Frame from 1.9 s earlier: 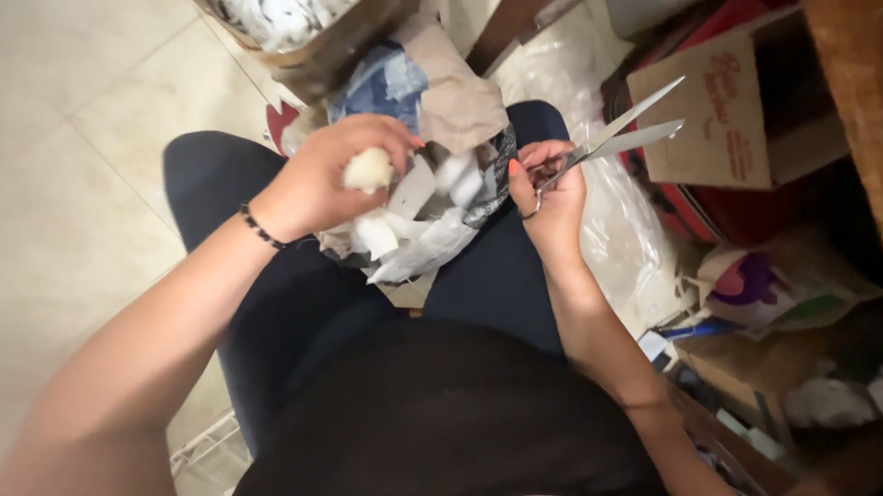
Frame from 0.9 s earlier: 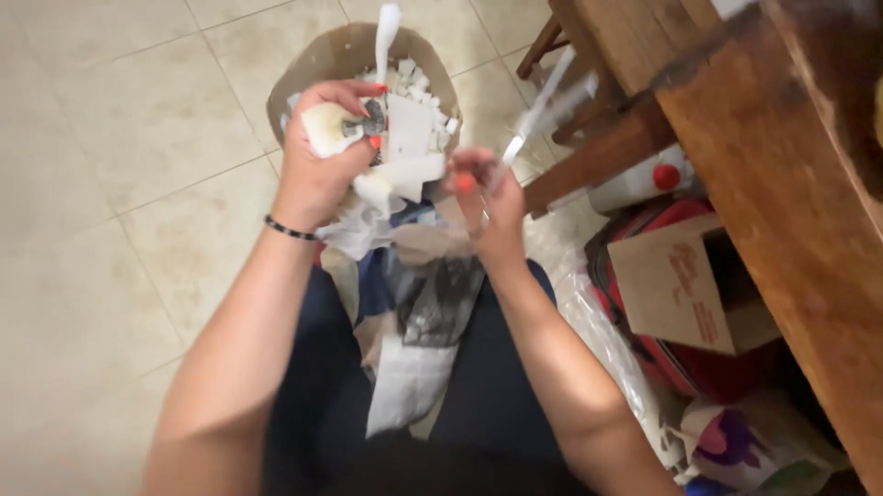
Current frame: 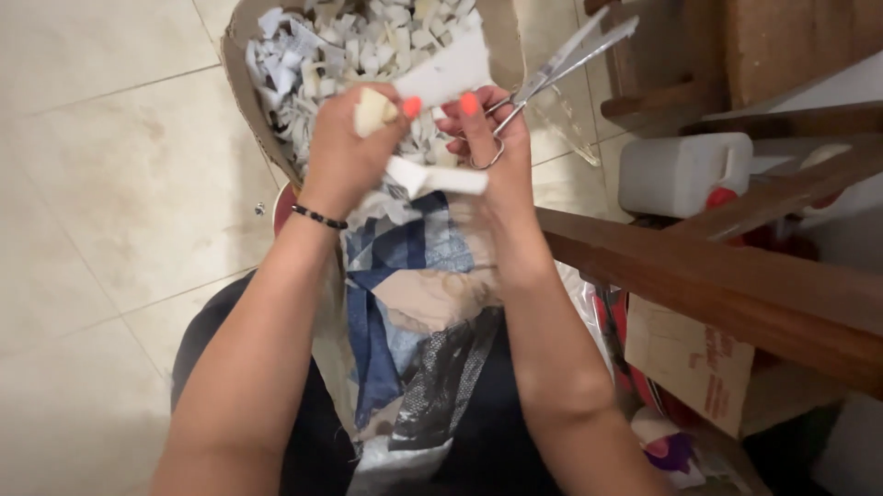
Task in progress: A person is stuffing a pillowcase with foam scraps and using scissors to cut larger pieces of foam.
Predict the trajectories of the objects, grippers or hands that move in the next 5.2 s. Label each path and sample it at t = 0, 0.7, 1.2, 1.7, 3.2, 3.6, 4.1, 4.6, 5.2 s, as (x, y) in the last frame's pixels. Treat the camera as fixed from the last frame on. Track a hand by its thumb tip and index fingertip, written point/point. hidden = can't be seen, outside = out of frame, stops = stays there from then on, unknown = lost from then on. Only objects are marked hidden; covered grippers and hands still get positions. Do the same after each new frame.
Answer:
metal scissors: (527, 94) (425, 130) (407, 145) (449, 131) (391, 142) (450, 116) (463, 114) (511, 110) (413, 150)
bunch of white and yellow foam scraps: (407, 131) (358, 137) (355, 136) (345, 140) (303, 129) (348, 142) (387, 181) (399, 170) (359, 132)
left hand: (409, 114)/(400, 115) (367, 109)/(357, 112) (367, 108)/(359, 102) (367, 106)/(358, 96) (332, 68)/(329, 75) (374, 104)/(369, 92) (415, 172)/(433, 107) (420, 155)/(407, 119) (382, 97)/(353, 115)
right hand: (467, 105)/(468, 106) (413, 189)/(428, 191) (411, 208)/(427, 218) (445, 170)/(433, 189) (392, 207)/(404, 217) (448, 163)/(428, 180) (415, 158)/(418, 136) (453, 125)/(456, 124) (391, 199)/(405, 195)

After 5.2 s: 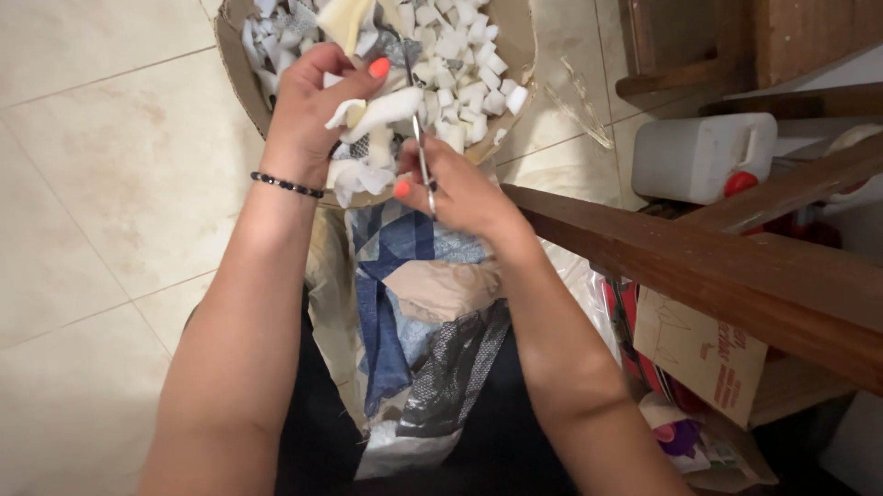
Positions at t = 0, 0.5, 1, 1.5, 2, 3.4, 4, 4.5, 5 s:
metal scissors: (418, 127) (419, 113) (431, 114) (473, 91) (514, 82) (437, 122) (427, 121) (444, 120) (420, 121)
bunch of white and yellow foam scraps: (362, 107) (362, 107) (371, 124) (380, 148) (413, 142) (348, 111) (350, 114) (336, 104) (366, 119)
left hand: (385, 69)/(355, 89) (391, 90)/(385, 84) (396, 110)/(372, 108) (398, 136)/(394, 139) (443, 114)/(441, 107) (374, 65)/(379, 59) (376, 75)/(378, 81) (356, 58)/(357, 51) (397, 73)/(398, 79)
right hand: (395, 179)/(410, 174) (403, 162)/(410, 173) (411, 161)/(417, 169) (436, 139)/(436, 128) (456, 101)/(459, 95) (426, 173)/(434, 181) (412, 179)/(435, 189) (426, 170)/(433, 179) (400, 167)/(423, 179)

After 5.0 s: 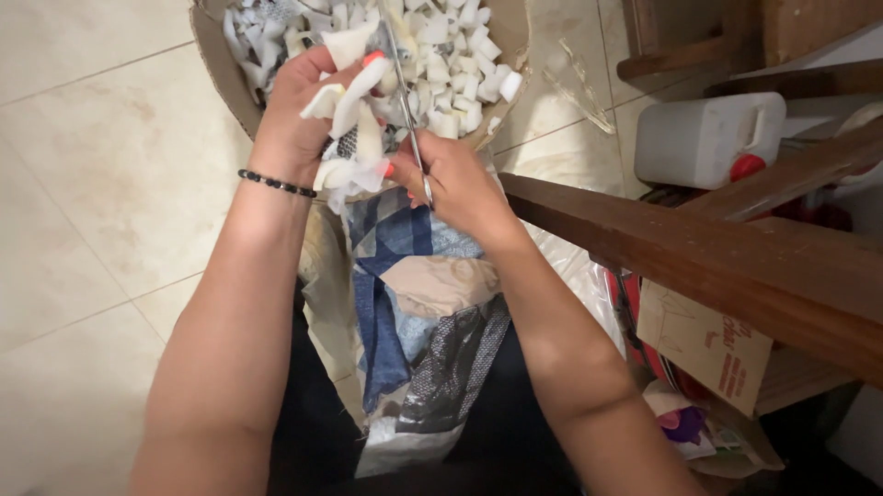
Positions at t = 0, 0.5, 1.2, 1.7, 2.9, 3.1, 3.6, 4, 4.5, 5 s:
metal scissors: (407, 110) (404, 112) (426, 100) (493, 75) (404, 108) (419, 102) (446, 88) (473, 71) (491, 61) (406, 108)
bunch of white and yellow foam scraps: (350, 110) (347, 116) (342, 113) (392, 141) (341, 134) (346, 149) (353, 95) (417, 97) (420, 103) (347, 65)
left hand: (380, 61)/(382, 67) (379, 71)/(377, 73) (372, 79)/(359, 75) (413, 104)/(405, 97) (379, 82)/(376, 90) (382, 91)/(377, 101) (292, 16)/(298, 37) (393, 51)/(397, 52) (402, 66)/(408, 76) (330, 23)/(334, 38)
right hand: (388, 160)/(413, 171) (383, 165)/(404, 174) (412, 144)/(413, 162) (440, 98)/(448, 97) (385, 158)/(406, 173) (405, 151)/(402, 164) (438, 125)/(382, 104) (418, 91)/(411, 87) (431, 81)/(422, 77) (401, 162)/(398, 171)

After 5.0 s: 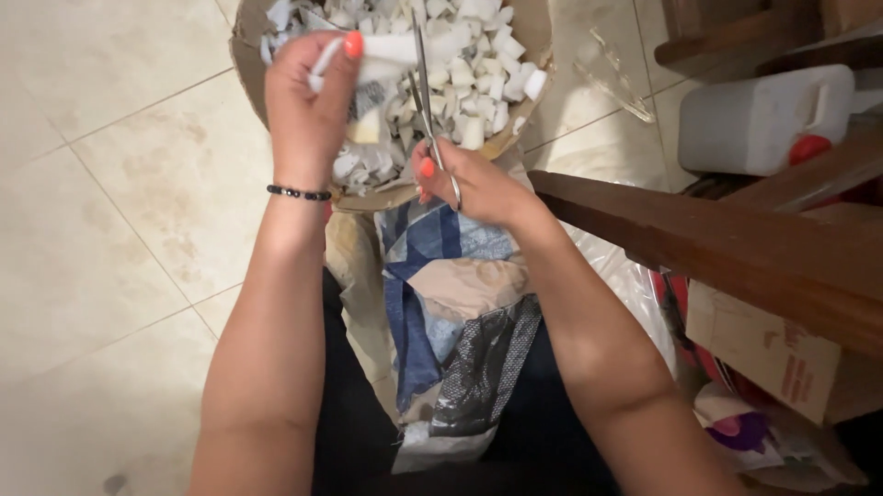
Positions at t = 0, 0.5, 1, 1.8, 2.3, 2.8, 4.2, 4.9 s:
metal scissors: (428, 117) (431, 121) (438, 103) (504, 82) (470, 90) (493, 73) (434, 113) (429, 124)
bunch of white and yellow foam scraps: (370, 80) (362, 84) (382, 102) (426, 114) (428, 117) (410, 126) (374, 124) (381, 143)
left hand: (352, 42)/(358, 55) (344, 39)/(345, 60) (384, 60)/(381, 77) (442, 135)/(432, 99) (432, 133)/(425, 64) (419, 101)/(418, 56) (385, 73)/(379, 93) (399, 87)/(386, 79)
right hand: (424, 170)/(423, 178) (424, 177)/(429, 183) (425, 150)/(431, 163) (439, 110)/(455, 83) (441, 109)/(451, 91) (454, 104)/(470, 82) (424, 162)/(450, 175) (430, 182)/(440, 185)

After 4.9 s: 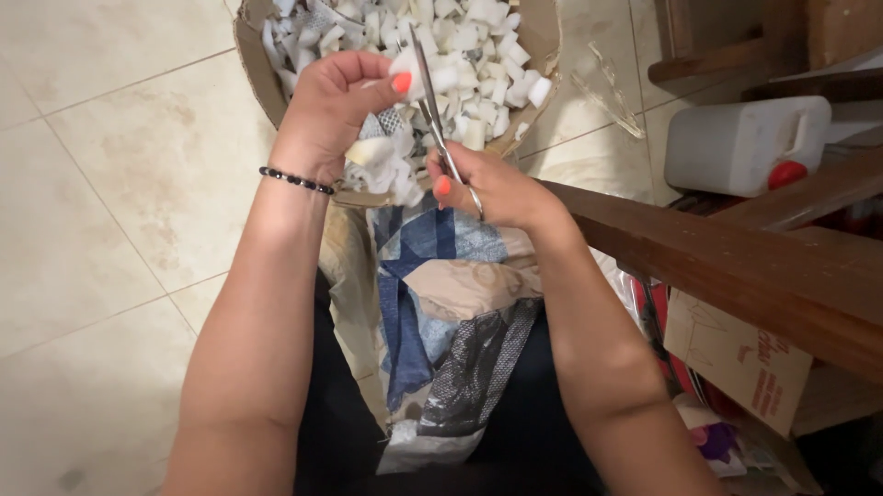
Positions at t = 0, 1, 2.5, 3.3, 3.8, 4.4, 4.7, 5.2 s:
metal scissors: (435, 121) (466, 89) (433, 109) (433, 119) (444, 108) (429, 121) stops
bunch of white and yellow foam scraps: (384, 138) (416, 112) (396, 68) (395, 70) (396, 70) (391, 66) (402, 77) (395, 81)
left hand: (406, 82)/(393, 73) (404, 53)/(415, 43) (397, 70)/(394, 50) (401, 75)/(388, 54) (396, 72)/(391, 49) (389, 70)/(357, 56) (400, 88)/(370, 69) (395, 90)/(359, 68)
right hand: (434, 180)/(441, 184) (424, 126)/(434, 123) (416, 157)/(431, 173) (408, 165)/(440, 170) (424, 149)/(441, 169) (406, 175)/(442, 179) stops

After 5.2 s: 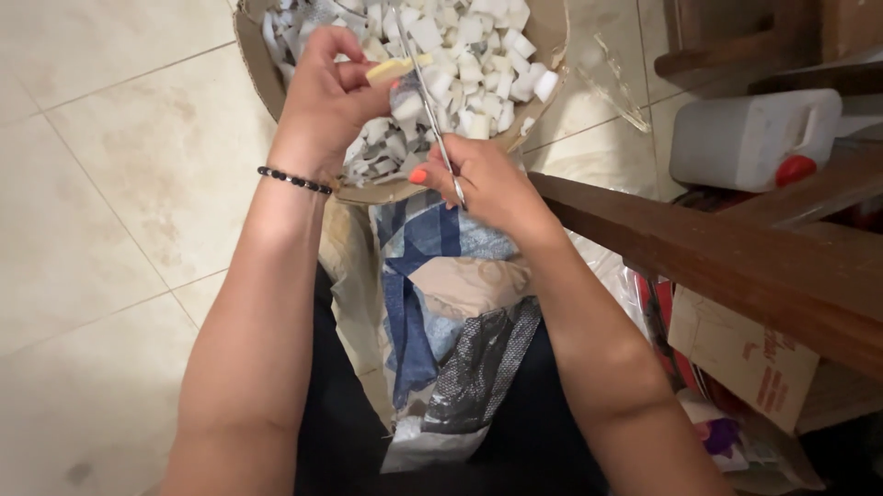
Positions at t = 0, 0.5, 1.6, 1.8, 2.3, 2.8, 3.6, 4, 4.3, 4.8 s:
metal scissors: (432, 117) (424, 130) (433, 113) (436, 108) (438, 129) (438, 119) (430, 121) (431, 119) (496, 83) (559, 234)
bunch of white and yellow foam scraps: (397, 74) (375, 46) (412, 59) (417, 73) (394, 74) (413, 68) (399, 64) (405, 83) hidden hidden
left hand: (398, 83)/(361, 61) (387, 59)/(346, 45) (402, 84)/(368, 65) (404, 95)/(373, 74) (407, 97)/(367, 56) (405, 80)/(361, 61) (398, 82)/(354, 58) (395, 102)/(364, 73) (384, 56)/(355, 37) unknown
right hand: (410, 168)/(440, 178) (406, 189)/(429, 189) (417, 159)/(425, 173) (423, 149)/(434, 168) (422, 197)/(463, 182) (418, 170)/(447, 178) (409, 166)/(444, 176) (412, 161)/(436, 178) (490, 114)/(464, 147) (511, 231)/(535, 228)

